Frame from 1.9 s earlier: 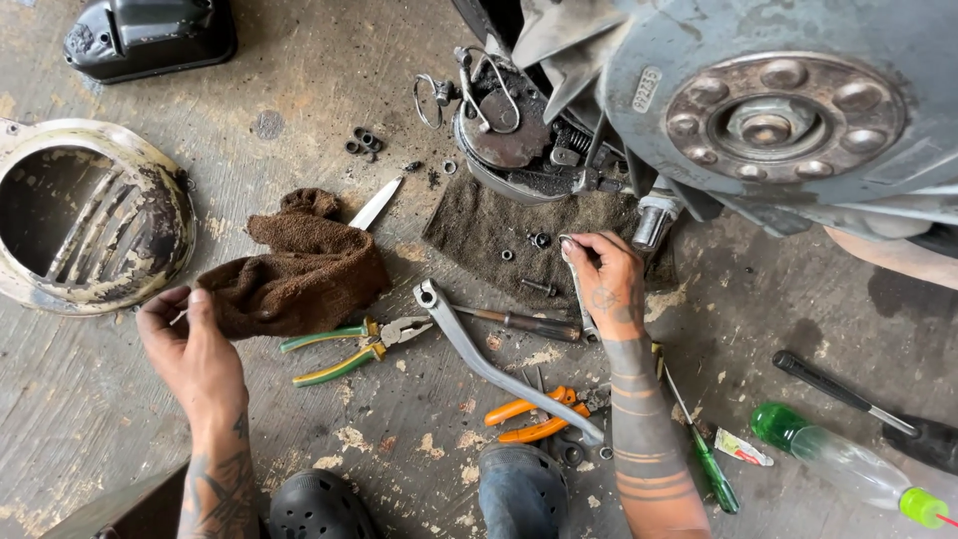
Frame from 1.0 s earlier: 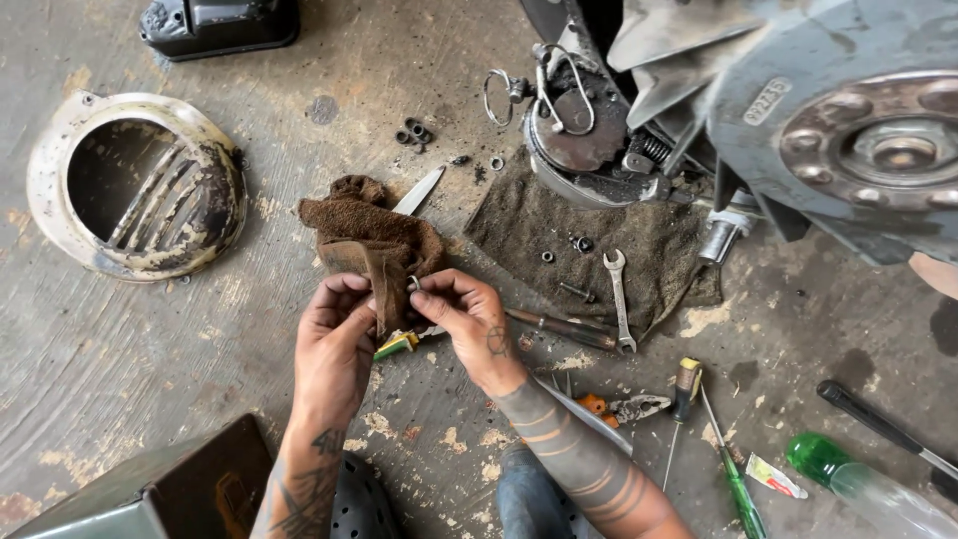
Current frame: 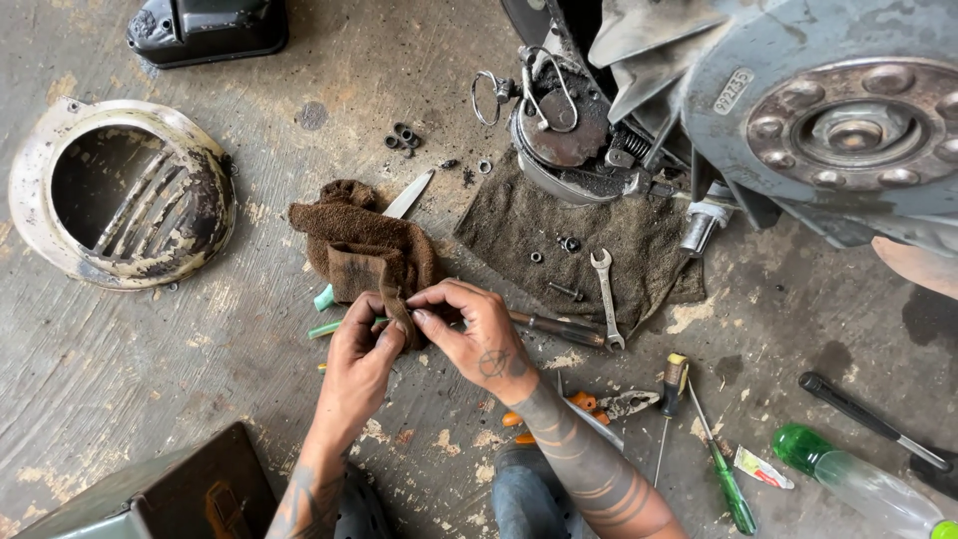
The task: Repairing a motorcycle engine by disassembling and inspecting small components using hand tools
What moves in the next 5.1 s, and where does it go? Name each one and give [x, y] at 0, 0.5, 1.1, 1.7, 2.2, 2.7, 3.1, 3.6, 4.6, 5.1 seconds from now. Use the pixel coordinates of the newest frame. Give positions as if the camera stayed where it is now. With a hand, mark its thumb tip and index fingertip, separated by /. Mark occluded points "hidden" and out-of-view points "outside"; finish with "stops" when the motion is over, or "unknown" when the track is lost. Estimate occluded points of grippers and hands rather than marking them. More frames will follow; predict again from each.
thin metal washer: [409, 310] [415, 311] [431, 312] stops
left hand: [408, 330]/[408, 331] [403, 316]/[416, 333] [419, 321]/[423, 336] [432, 341]/[437, 333] [417, 327]/[424, 344] [425, 331]/[433, 326] [434, 346]/[441, 330] [428, 330]/[437, 329] [430, 335]/[438, 322] [423, 327]/[435, 327]
right hand: [418, 311]/[409, 305] [426, 319]/[423, 315] [436, 321]/[431, 321] [451, 321]/[452, 325] [437, 330]/[431, 329] [443, 320]/[441, 327] [458, 329]/[465, 334] [438, 328]/[438, 321] [450, 333]/[455, 338] [444, 325]/[442, 320]

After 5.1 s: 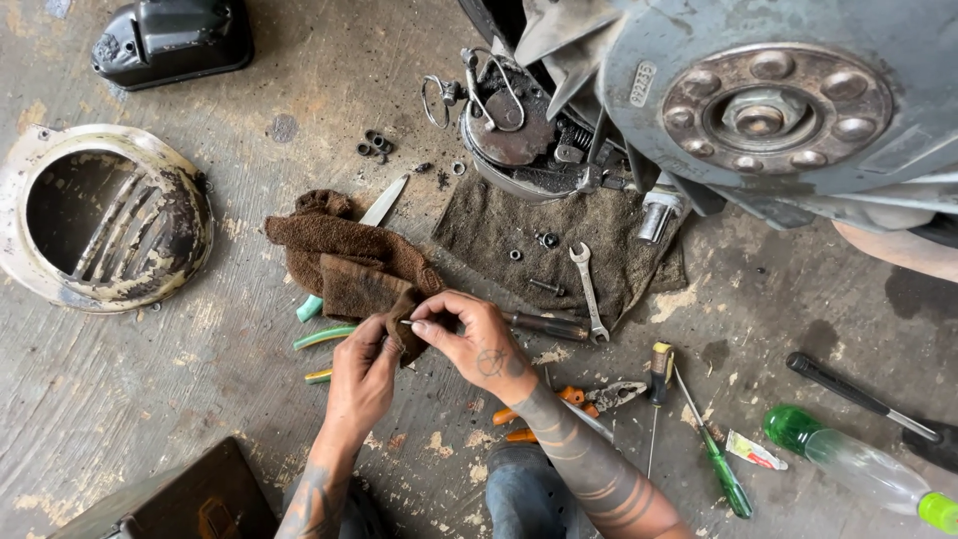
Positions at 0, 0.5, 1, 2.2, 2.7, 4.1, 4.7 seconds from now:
thin metal washer: [407, 322] [414, 322] [418, 321] hidden hidden [465, 307] [471, 307]
right hand: [418, 328]/[416, 323] [423, 326]/[420, 328] [428, 330]/[426, 331] [425, 337]/[418, 321] [437, 326]/[425, 316] [477, 312]/[475, 302] [484, 318]/[482, 297]

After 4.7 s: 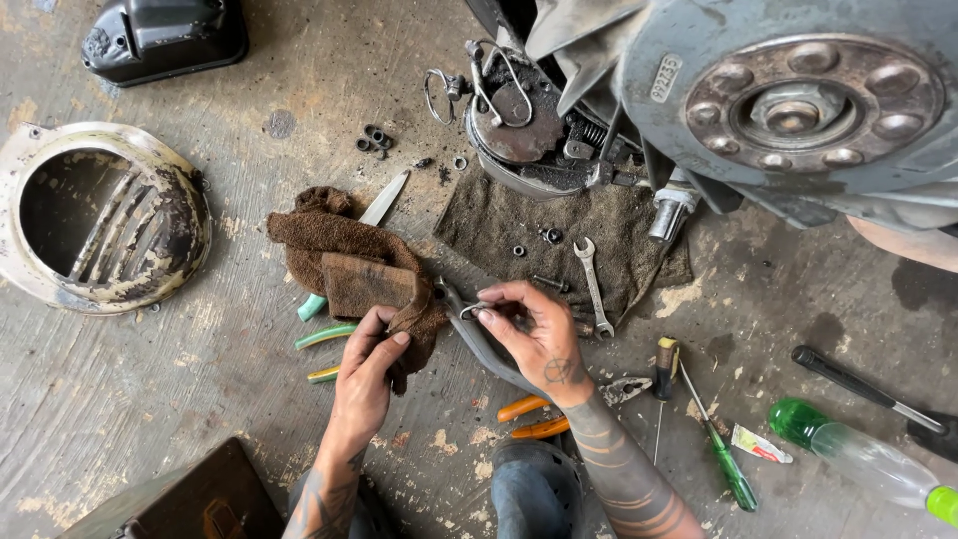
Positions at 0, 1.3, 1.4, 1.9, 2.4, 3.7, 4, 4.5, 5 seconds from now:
thin metal washer: [472, 310] [472, 322] [470, 321] [471, 321] [494, 332] [458, 342] [512, 274] [560, 209] [560, 209]
left hand: [400, 338]/[407, 324] [405, 353]/[409, 325] [405, 353]/[409, 326] [398, 349]/[398, 319] [474, 361]/[467, 332] [449, 353]/[450, 343] [431, 345]/[428, 324] [389, 320]/[386, 340] [369, 312]/[379, 298]
right hand: [484, 321]/[482, 299] [478, 325]/[486, 313] [476, 323]/[478, 312] [477, 326]/[470, 318] [496, 334]/[496, 322] [468, 346]/[467, 338] [519, 274]/[519, 273] [567, 219]/[568, 214] [558, 243]/[559, 239]

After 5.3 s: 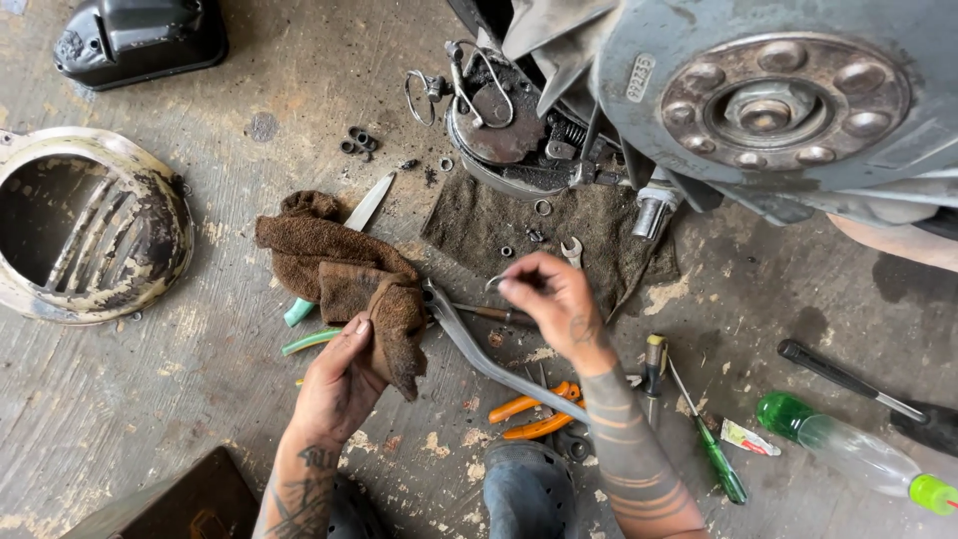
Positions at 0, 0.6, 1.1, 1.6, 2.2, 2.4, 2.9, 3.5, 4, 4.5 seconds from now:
greasy metal washer: [494, 280] [430, 327] [438, 333] [438, 335] hidden hidden hidden hidden hidden [432, 323]
left hand: [363, 323]/[384, 308] [416, 343]/[424, 342] [416, 344]/[422, 340] [411, 340]/[429, 347] [423, 340]/[432, 332] [415, 335]/[427, 328] [417, 342]/[415, 354] [420, 335]/[433, 340] [415, 337]/[413, 351] [413, 337]/[424, 329]
right hand: [501, 285]/[500, 277] [430, 334]/[430, 326] [443, 344]/[438, 333] [440, 341]/[439, 336] [436, 331]/[434, 329] [434, 331]/[428, 330] [434, 346]/[431, 337] [437, 332]/[430, 325] [441, 341]/[432, 329] [438, 333]/[442, 326]

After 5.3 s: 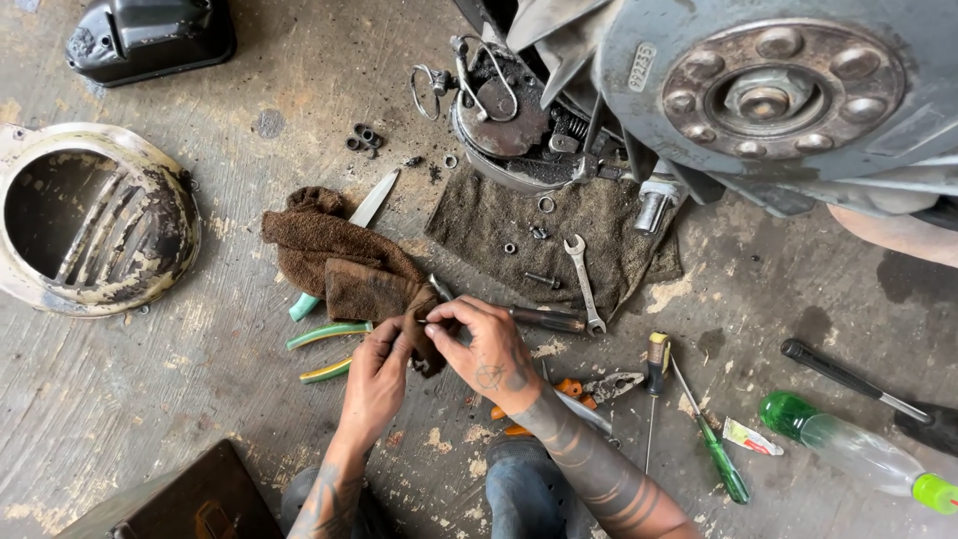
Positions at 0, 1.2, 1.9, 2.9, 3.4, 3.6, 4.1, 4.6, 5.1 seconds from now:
brown rag: [350, 273] [350, 275] [353, 276] [303, 271] [305, 277] [297, 275] stops
greasy metal washer: [424, 322] hidden [455, 313] [545, 206] [539, 200] stops
small silver washer: [449, 162] [449, 162] [449, 162] [449, 162] [449, 162] [449, 162] [427, 165] [411, 251] [441, 203]
left hand: [415, 330]/[430, 338] [420, 331]/[432, 345] [369, 316]/[389, 327] [213, 313]/[215, 294] [231, 327]/[206, 309] [234, 322]/[206, 300] [274, 307]/[249, 280] [341, 322]/[324, 283] [337, 319]/[332, 290]
right hand: [431, 331]/[431, 319] [433, 336]/[431, 327] [465, 324]/[471, 319] [551, 207]/[548, 194] [425, 210]/[420, 200] [443, 159]/[438, 145] [408, 165]/[408, 155] [393, 261]/[392, 250] [429, 204]/[435, 201]

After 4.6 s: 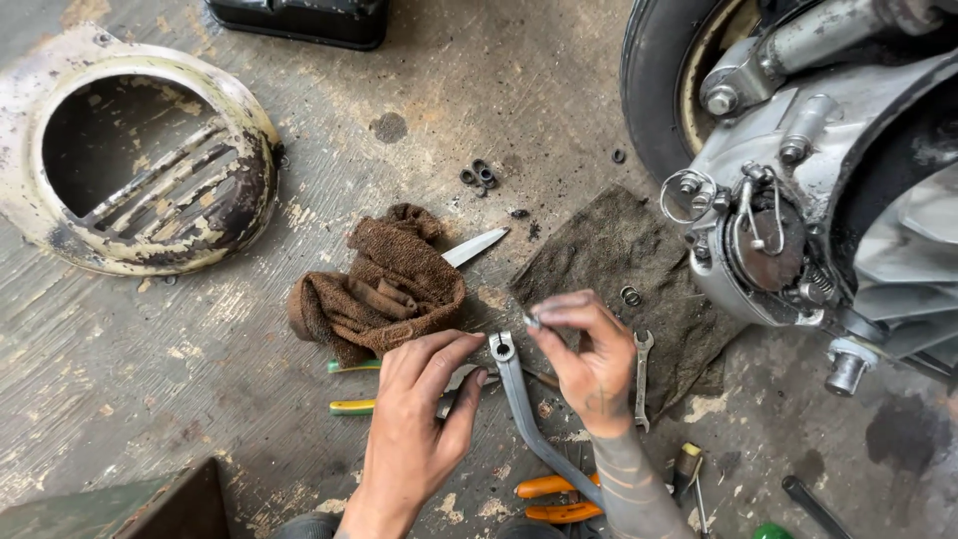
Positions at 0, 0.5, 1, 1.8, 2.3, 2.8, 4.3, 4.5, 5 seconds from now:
small silver washer: [531, 319] [545, 271] hidden hidden [533, 267] stops
small dark nut: [479, 166] [479, 166] [479, 166] [494, 266] [639, 432] [727, 466] [688, 486] [651, 467] [536, 373]
left hand: [482, 383]/[480, 338] [463, 372]/[457, 337] [441, 368]/[438, 334] [441, 374]/[432, 334] [659, 479]/[673, 450] [781, 511]/[773, 493] [722, 524]/[722, 510] [675, 497]/[674, 482] [486, 379]/[478, 351]
right hand: [527, 328]/[541, 322] [544, 272]/[552, 272] [492, 176]/[495, 170] [490, 284]/[498, 268] [654, 457]/[684, 448] [750, 487]/[750, 464] [698, 503]/[705, 484] [667, 485]/[672, 470] [535, 385]/[545, 379]

